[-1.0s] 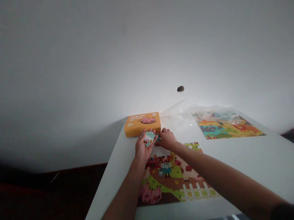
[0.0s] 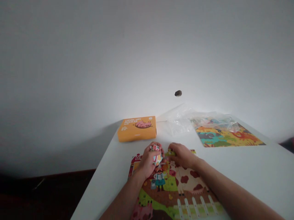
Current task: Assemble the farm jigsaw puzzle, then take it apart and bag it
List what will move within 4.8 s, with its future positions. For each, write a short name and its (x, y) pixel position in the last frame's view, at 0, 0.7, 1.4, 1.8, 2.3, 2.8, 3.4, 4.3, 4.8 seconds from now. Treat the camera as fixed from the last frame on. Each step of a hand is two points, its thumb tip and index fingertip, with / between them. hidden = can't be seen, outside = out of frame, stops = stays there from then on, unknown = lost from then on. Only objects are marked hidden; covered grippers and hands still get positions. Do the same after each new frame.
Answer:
bunch of farm puzzle pieces: (156, 154) (160, 154) (160, 152) (164, 154) (160, 151) (159, 153) (165, 173) (173, 164) (168, 158)
left hand: (162, 151)/(160, 146) (168, 156)/(167, 151) (166, 152)/(162, 141) (170, 158)/(171, 150) (167, 152)/(166, 147) (165, 151)/(163, 144) (172, 184)/(176, 179) (183, 172)/(180, 162) (178, 158)/(175, 149)
right hand: (167, 158)/(169, 153) (176, 164)/(172, 148) (181, 162)/(175, 157) (177, 169)/(176, 159) (177, 167)/(179, 164) (176, 167)/(177, 166) (176, 165)/(175, 164) (180, 161)/(179, 160) (187, 140)/(188, 148)

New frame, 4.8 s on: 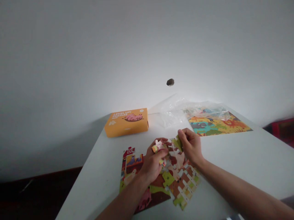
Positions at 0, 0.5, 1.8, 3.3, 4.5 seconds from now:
bunch of farm puzzle pieces: (159, 152) (163, 151) (152, 147) (156, 148) (157, 149)
left hand: (170, 151)/(167, 141) (170, 147)/(168, 142) (152, 144)/(152, 135) (160, 145)/(158, 138) (162, 148)/(161, 138)
right hand: (179, 131)/(180, 140) (173, 134)/(167, 137) (181, 202)/(169, 172) (184, 160)/(187, 155) (188, 175)/(181, 165)

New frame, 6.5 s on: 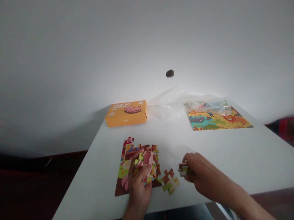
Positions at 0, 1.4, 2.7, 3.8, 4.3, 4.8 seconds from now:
bunch of farm puzzle pieces: (145, 164) (195, 148) hidden (162, 110) stops
clear plastic bag: (166, 105) (166, 105) (160, 112) (165, 116) stops
left hand: (151, 168)/(149, 164) (183, 121)/(183, 118) (144, 121)/(152, 118) (137, 144)/(137, 143) (137, 155)/(144, 154) (137, 148)/(140, 148)
right hand: (190, 178)/(184, 171) (201, 129)/(191, 130) unknown

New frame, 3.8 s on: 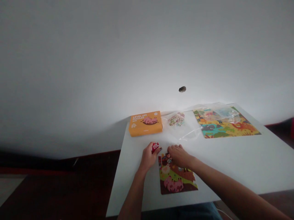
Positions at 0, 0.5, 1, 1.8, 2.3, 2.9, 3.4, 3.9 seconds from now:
farm jigsaw puzzle: (176, 175) (176, 175) (176, 175) (169, 167) (170, 171) (170, 171) (166, 173) (167, 173)
left hand: (159, 150)/(159, 149) (160, 160)/(166, 159) (160, 154)/(162, 154) (160, 150)/(157, 152) (160, 172)/(161, 158) (160, 168)/(158, 162) (160, 182)/(162, 165) (164, 172)/(164, 168)
right hand: (172, 162)/(170, 153) (181, 158)/(179, 154) (186, 172)/(183, 162) (179, 168)/(173, 161) (186, 177)/(181, 165) (184, 178)/(180, 170) (176, 179)/(174, 172) (171, 190)/(168, 179)

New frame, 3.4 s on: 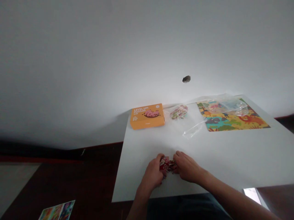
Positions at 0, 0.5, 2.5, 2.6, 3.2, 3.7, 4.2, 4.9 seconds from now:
farm jigsaw puzzle: (168, 165) (167, 166) hidden hidden (181, 117) hidden hidden hidden
clear plastic bag: (223, 105) (223, 105) (217, 102) (222, 102) (197, 146) (201, 98) (154, 111) (158, 123)
safari jigsaw puzzle: (232, 116) (232, 116) (232, 116) (232, 116) (232, 116) (226, 151) (192, 162) (191, 168)
left hand: (162, 173)/(165, 157) (166, 164)/(166, 160) (168, 100)/(164, 98) (175, 109)/(172, 108) (182, 145)/(182, 145) (187, 100)/(190, 101) (140, 115)/(141, 113) (162, 145)/(165, 139)
right hand: (178, 170)/(177, 164) (173, 181)/(171, 170) (234, 99)/(235, 102) (239, 99)/(239, 104) (219, 115)/(223, 107) (211, 152)/(215, 138) (189, 147)/(184, 140) (205, 132)/(206, 134)

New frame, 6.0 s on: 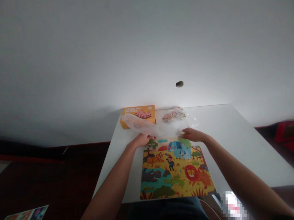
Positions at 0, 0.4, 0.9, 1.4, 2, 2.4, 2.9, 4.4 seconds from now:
bunch of safari puzzle pieces: (184, 138) (183, 139) (177, 140) (173, 140) (171, 141) (158, 141) (158, 150) (159, 142)
left hand: (153, 137)/(155, 138) (156, 146)/(158, 140) (158, 145)/(158, 140) (159, 144)/(159, 143) (158, 142)/(159, 140) (157, 140)/(157, 140) (154, 144)/(152, 146) (147, 153)/(144, 144)
right hand: (181, 137)/(184, 139) (183, 138)/(180, 137) (178, 143)/(176, 136) (174, 142)/(175, 141) (171, 146)/(171, 143) (162, 152)/(161, 144) (165, 158)/(165, 156) (159, 142)/(161, 136)

